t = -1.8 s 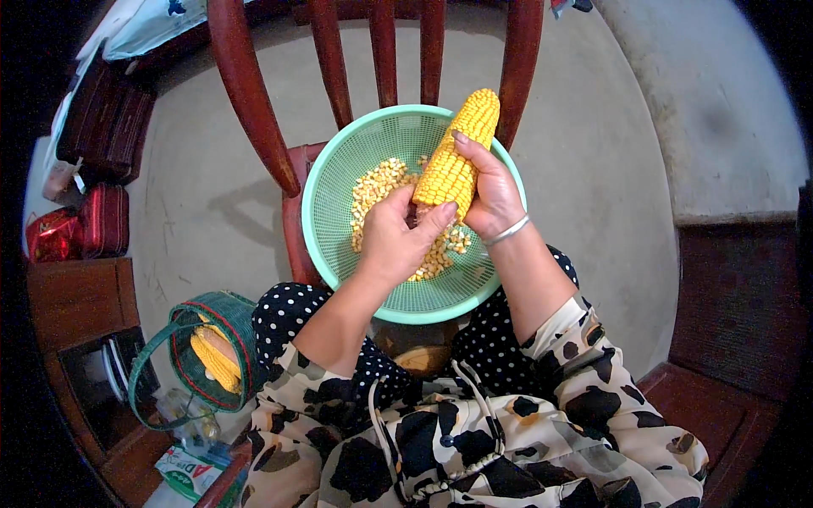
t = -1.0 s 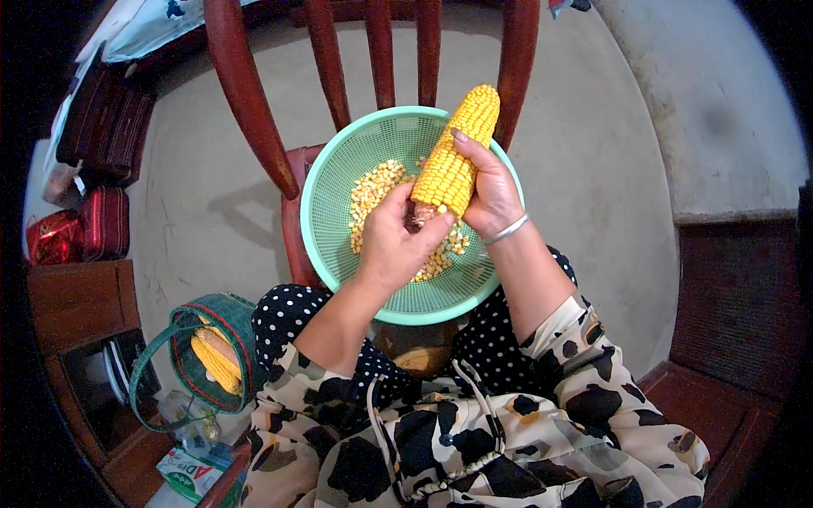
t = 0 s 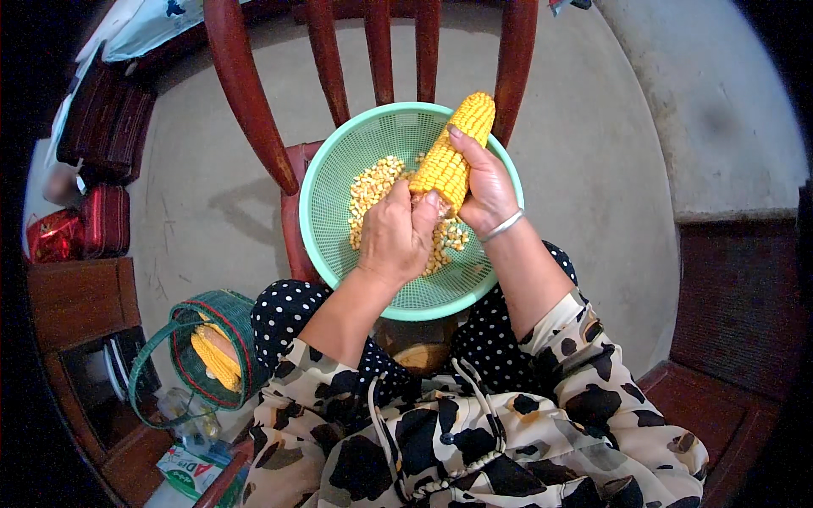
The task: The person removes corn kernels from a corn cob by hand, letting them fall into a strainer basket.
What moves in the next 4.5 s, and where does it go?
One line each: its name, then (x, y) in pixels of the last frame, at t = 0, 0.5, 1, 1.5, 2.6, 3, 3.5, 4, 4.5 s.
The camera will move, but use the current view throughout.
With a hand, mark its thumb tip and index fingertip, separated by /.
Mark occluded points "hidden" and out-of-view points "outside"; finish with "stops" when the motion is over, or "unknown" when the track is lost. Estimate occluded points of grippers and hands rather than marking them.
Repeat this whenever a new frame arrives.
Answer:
left hand: (432, 194)/(416, 197) (411, 177)/(425, 196) (435, 195)/(440, 199) (416, 199)/(431, 195) (432, 208)/(431, 198) (414, 186)/(425, 190) (439, 204)/(441, 196) (415, 202)/(432, 198) (414, 182)/(430, 193)
right hand: (452, 131)/(444, 130) (454, 130)/(443, 127) (462, 129)/(445, 127) (472, 125)/(444, 125) (459, 129)/(447, 121) (462, 128)/(446, 124) (468, 127)/(445, 123) stops

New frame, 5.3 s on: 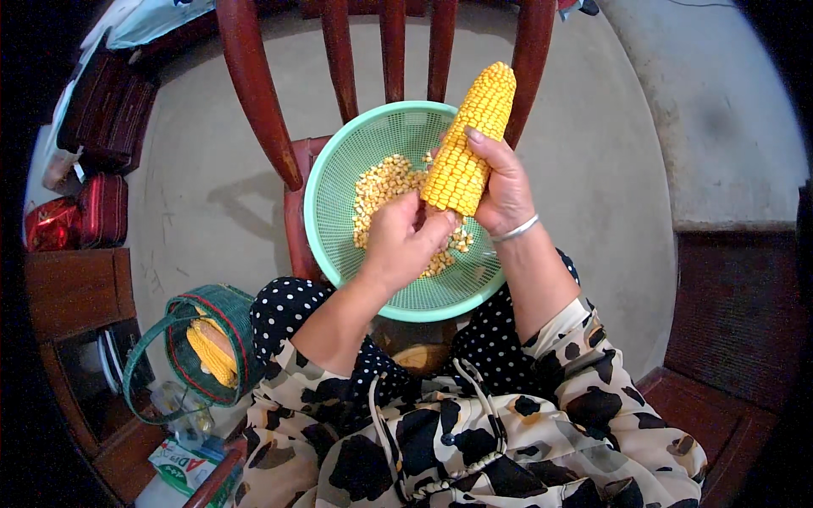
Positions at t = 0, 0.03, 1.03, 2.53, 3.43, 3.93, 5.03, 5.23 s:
left hand: (452, 212)/(449, 209) (450, 212)/(447, 211) (450, 216)/(450, 205) (435, 207)/(445, 197) (460, 212)/(457, 212) (440, 208)/(434, 190) (439, 196)/(440, 200) (453, 207)/(447, 196)
right hand: (479, 131)/(460, 122) (477, 132)/(459, 122) (476, 131)/(455, 124) (491, 123)/(468, 123) stops

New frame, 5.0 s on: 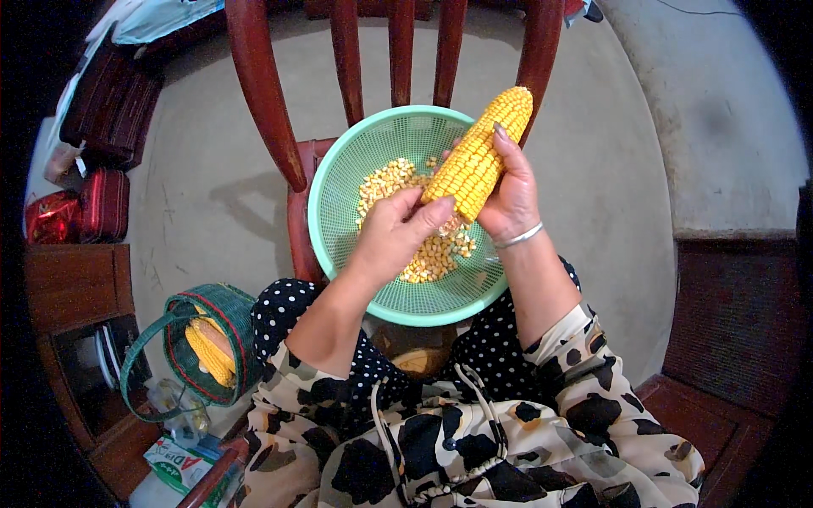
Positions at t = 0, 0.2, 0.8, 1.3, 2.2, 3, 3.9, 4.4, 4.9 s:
left hand: (444, 201)/(445, 206) (458, 213)/(452, 202) (444, 213)/(434, 188) (427, 202)/(428, 199) (459, 214)/(463, 201) (429, 216)/(443, 184) (445, 210)/(448, 189) (437, 212)/(443, 186) (439, 211)/(446, 191)
right hand: (501, 131)/(474, 127) (499, 135)/(472, 131) (500, 135)/(476, 130) (506, 133)/(477, 130) (526, 131)/(483, 125) (501, 132)/(478, 128) stops

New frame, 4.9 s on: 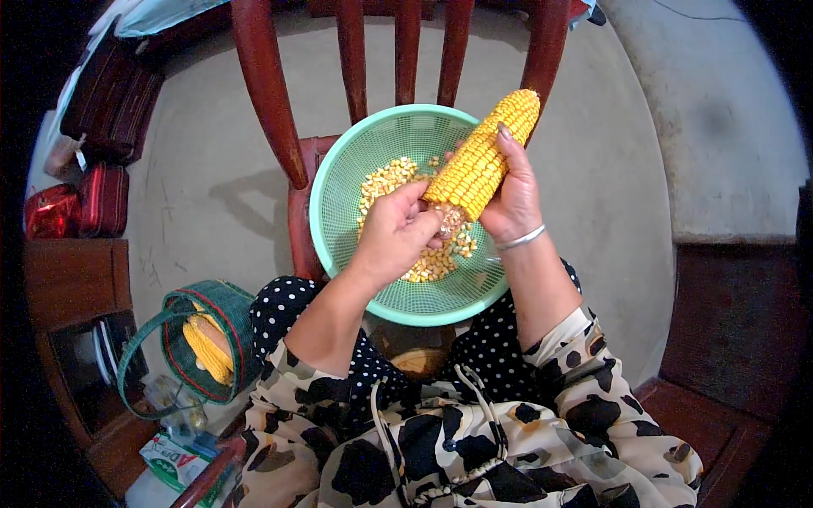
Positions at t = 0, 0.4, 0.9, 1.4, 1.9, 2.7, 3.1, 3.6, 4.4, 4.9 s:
left hand: (441, 210)/(449, 190) (433, 203)/(447, 198) (464, 216)/(454, 191) (463, 216)/(457, 195) (450, 217)/(447, 204) (451, 200)/(455, 204) (460, 213)/(460, 206) (435, 200)/(435, 183) (455, 205)/(460, 212) (438, 206)/(447, 201)
right hand: (503, 130)/(480, 129) (519, 135)/(483, 127) (496, 133)/(474, 128) stops

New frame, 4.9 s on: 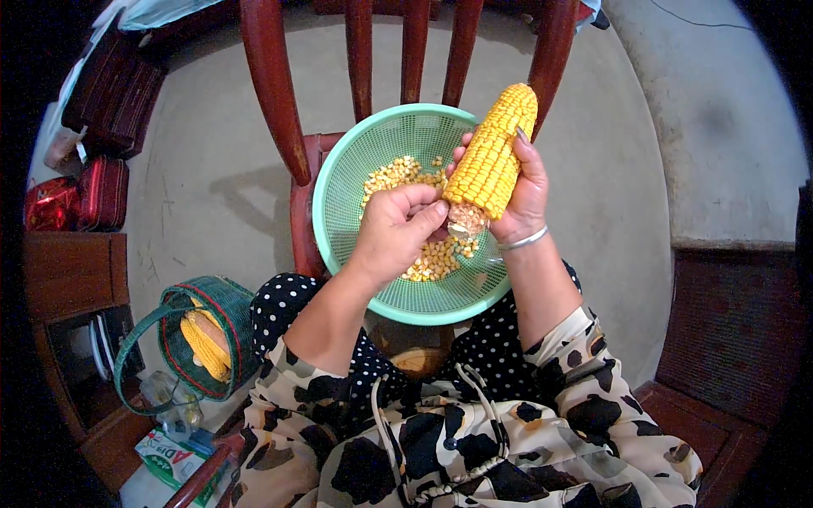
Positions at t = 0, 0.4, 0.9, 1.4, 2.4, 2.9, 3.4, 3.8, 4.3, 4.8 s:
left hand: (443, 204)/(452, 200) (430, 204)/(434, 199) (478, 217)/(459, 187) (471, 215)/(461, 190) (468, 201)/(455, 181) (454, 192)/(471, 207) (481, 222)/(467, 192) (479, 219)/(469, 187) (457, 209)/(462, 189) (460, 200)/(457, 207)

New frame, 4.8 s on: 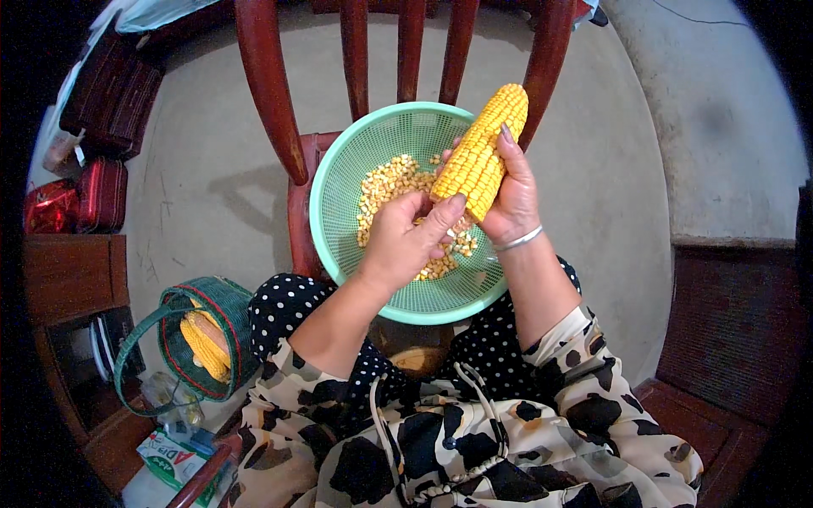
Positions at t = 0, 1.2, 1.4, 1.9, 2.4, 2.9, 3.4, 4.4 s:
partly shelled yellow corn cob: (480, 156) (487, 152) (483, 159) (483, 155) (490, 152) (489, 147) (497, 150) (477, 149)
left hand: (453, 199)/(451, 206) (434, 208)/(427, 205) (424, 196)/(421, 197) (457, 203)/(463, 221) (460, 214)/(461, 230) (449, 210)/(438, 227) (434, 200)/(436, 210) (455, 211)/(444, 229)
right hand: (504, 131)/(476, 127) (505, 131)/(485, 127) (515, 129)/(479, 126) (514, 131)/(476, 125) (522, 130)/(479, 122) (506, 140)/(477, 123) (530, 140)/(483, 117) (492, 131)/(472, 125)

